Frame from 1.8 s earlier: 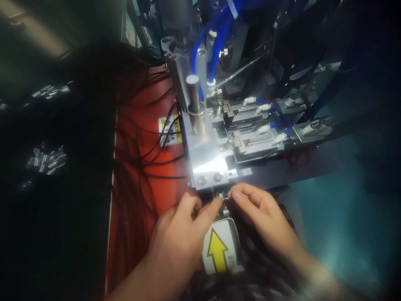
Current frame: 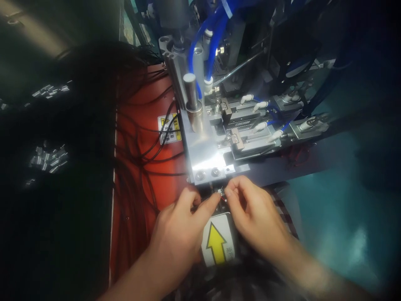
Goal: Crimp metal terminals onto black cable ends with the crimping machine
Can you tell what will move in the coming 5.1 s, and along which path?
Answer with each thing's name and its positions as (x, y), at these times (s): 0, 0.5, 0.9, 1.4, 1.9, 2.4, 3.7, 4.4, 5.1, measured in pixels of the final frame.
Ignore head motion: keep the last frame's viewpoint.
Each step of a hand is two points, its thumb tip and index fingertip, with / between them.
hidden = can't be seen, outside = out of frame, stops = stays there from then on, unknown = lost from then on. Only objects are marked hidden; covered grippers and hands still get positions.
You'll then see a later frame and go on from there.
right hand: (228, 189)/(229, 197) (228, 195)/(229, 194) (232, 194)/(231, 199) (235, 195)/(232, 200) (232, 196)/(230, 199) (233, 191)/(230, 198) (227, 194)/(227, 202) stops

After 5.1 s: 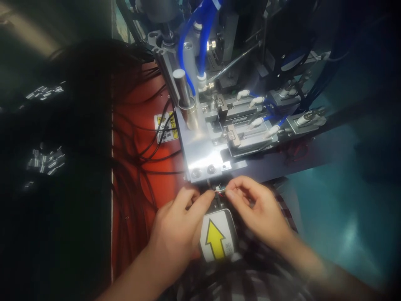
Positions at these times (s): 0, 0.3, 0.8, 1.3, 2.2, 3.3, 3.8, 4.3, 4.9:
right hand: (227, 191)/(227, 196) (226, 187)/(226, 193) (221, 189)/(225, 199) (221, 184)/(224, 192) (217, 184)/(224, 194) (224, 187)/(227, 197) stops

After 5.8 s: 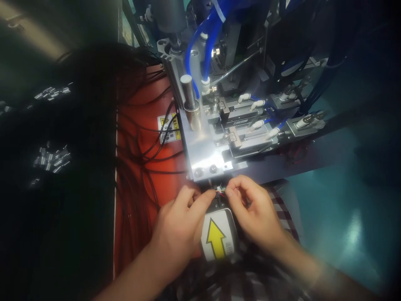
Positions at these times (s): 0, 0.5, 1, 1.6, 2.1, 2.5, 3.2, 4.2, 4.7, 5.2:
black cable: (219, 191) (219, 191) (219, 191) (219, 192) (217, 191) (218, 191) (213, 192) (208, 195) (191, 202) (190, 201)
left hand: (206, 205)/(214, 193) (205, 206)/(214, 192) (202, 204)/(213, 193) (203, 204)/(214, 193) (204, 203)/(215, 192) (201, 203)/(213, 193) (202, 202)/(211, 198) (189, 204)/(198, 200) (167, 214)/(182, 208) (165, 214)/(181, 205)
right hand: (229, 190)/(229, 197) (225, 192)/(225, 201) (232, 194)/(226, 202) (226, 189)/(225, 196) (226, 185)/(224, 190) (225, 186)/(224, 191) (225, 183)/(231, 199) (225, 185)/(228, 196) (225, 185)/(229, 196) (229, 182)/(230, 198)

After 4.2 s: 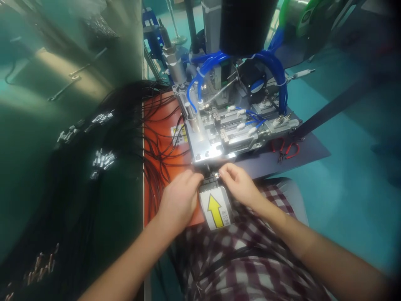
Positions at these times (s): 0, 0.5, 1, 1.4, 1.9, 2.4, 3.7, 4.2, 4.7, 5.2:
black cable: (208, 177) (196, 182) stops
left hand: (194, 182)/(201, 182) (180, 189)/(190, 187) (178, 189)/(189, 185) (177, 190)/(189, 185) (177, 190)/(188, 185) (178, 190)/(187, 184) (178, 190)/(187, 186) (177, 196)/(187, 185) (181, 203)/(188, 186) (181, 202)/(187, 185)
right hand: (220, 170)/(223, 179) (220, 170)/(224, 179) (223, 168)/(225, 181) (221, 171)/(224, 180) (226, 168)/(223, 177) (220, 171)/(224, 180) (222, 180)/(217, 179) (225, 179)/(219, 182) (221, 168)/(226, 182) (222, 169)/(225, 181)

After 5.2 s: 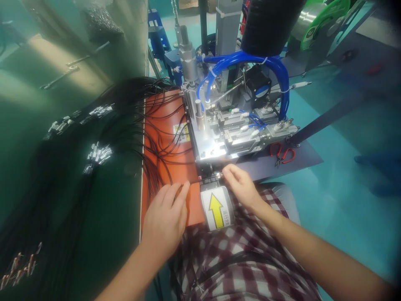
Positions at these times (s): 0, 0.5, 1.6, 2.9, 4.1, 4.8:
black cable: (195, 182) (195, 182) (193, 184) (182, 215) (140, 205) (89, 225)
left hand: (181, 201)/(189, 184) (180, 202)/(187, 184) (177, 204)/(185, 186) (178, 182)/(186, 167) (143, 166)/(145, 152) (99, 170)/(95, 157)
right hand: (224, 169)/(227, 181) (223, 171)/(224, 179) (252, 205)/(250, 216) (228, 235)/(237, 243) (197, 282)/(203, 292) (203, 281)/(206, 289)

